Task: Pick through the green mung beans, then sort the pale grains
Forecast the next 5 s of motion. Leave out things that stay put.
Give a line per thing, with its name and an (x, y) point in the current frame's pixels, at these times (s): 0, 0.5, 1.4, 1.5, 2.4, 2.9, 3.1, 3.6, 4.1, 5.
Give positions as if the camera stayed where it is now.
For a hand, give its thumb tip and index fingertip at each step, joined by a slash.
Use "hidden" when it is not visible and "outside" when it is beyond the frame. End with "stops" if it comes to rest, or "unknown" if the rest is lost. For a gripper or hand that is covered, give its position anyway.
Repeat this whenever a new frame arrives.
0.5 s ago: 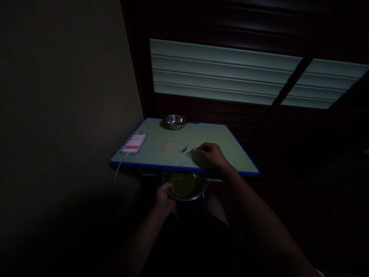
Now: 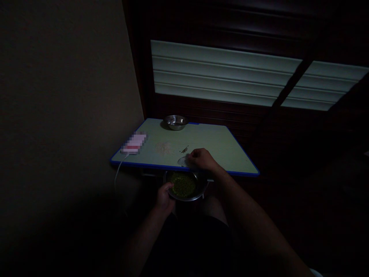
small clear plastic scraper: (184, 159) (191, 144) (190, 147) (189, 147) (187, 151) (187, 151) (186, 151) (184, 152) (177, 148) (183, 149)
right hand: (189, 158)/(190, 160) (195, 147)/(197, 145) (195, 149)/(194, 149) (195, 149)/(193, 149) (192, 155)/(192, 155) (190, 155)/(191, 156) (188, 155)/(189, 155) (184, 154)/(186, 156) (176, 150)/(178, 153) (189, 150)/(186, 150)

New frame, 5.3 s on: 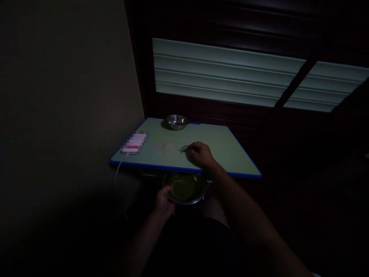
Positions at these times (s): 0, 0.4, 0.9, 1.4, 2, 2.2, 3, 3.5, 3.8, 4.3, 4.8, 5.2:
small clear plastic scraper: (184, 148) (185, 149) (183, 150) (181, 152) (183, 156) (182, 156) (181, 162) (186, 154) (191, 147) (188, 149) stops
right hand: (191, 151)/(187, 150) (191, 150)/(188, 150) (190, 152)/(186, 152) (188, 154)/(185, 152) (187, 157)/(185, 155) (188, 158)/(186, 157) (187, 164)/(187, 164) (194, 154)/(194, 154) (196, 149)/(195, 148) (194, 151)/(191, 150) stops

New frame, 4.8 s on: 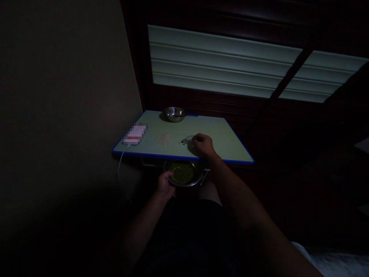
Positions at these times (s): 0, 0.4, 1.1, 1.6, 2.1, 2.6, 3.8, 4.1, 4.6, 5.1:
small clear plastic scraper: (189, 139) (188, 141) (187, 141) (185, 142) (183, 146) (181, 151) (184, 140) (181, 140) (185, 141) (186, 138)
right hand: (193, 141)/(191, 141) (193, 142)/(191, 142) (191, 142)/(190, 142) (191, 143)/(189, 143) (188, 144)/(188, 146) (186, 150)/(188, 152) (188, 140)/(187, 142) (186, 141)/(185, 142) (188, 142)/(187, 143) (192, 139)/(190, 140)

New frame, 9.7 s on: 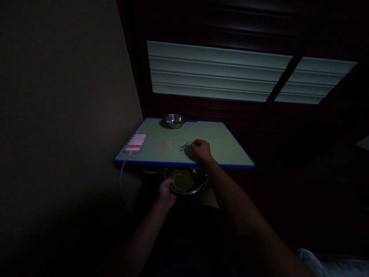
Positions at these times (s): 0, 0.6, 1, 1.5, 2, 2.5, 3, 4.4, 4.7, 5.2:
small clear plastic scraper: (188, 145) (183, 146) (185, 145) (186, 146) (184, 148) (188, 145) (185, 147) (186, 152) (182, 155) (181, 157)
right hand: (192, 145)/(190, 147) (189, 147)/(186, 146) (191, 147)/(188, 147) (191, 148)/(189, 148) (190, 148)/(188, 149) (193, 146)/(190, 147) (190, 147)/(188, 148) (192, 153)/(192, 152) (188, 155)/(189, 154) (186, 159)/(187, 157)

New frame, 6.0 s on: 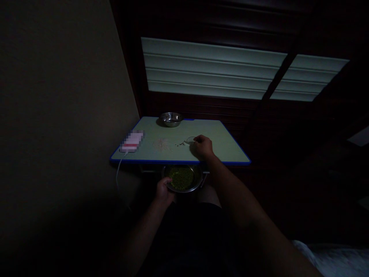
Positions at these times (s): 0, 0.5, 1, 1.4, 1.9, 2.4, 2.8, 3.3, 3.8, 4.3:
small clear plastic scraper: (190, 140) (184, 143) (188, 144) (188, 143) (188, 144) (187, 145) (186, 143) (186, 144) (185, 146) (187, 143)

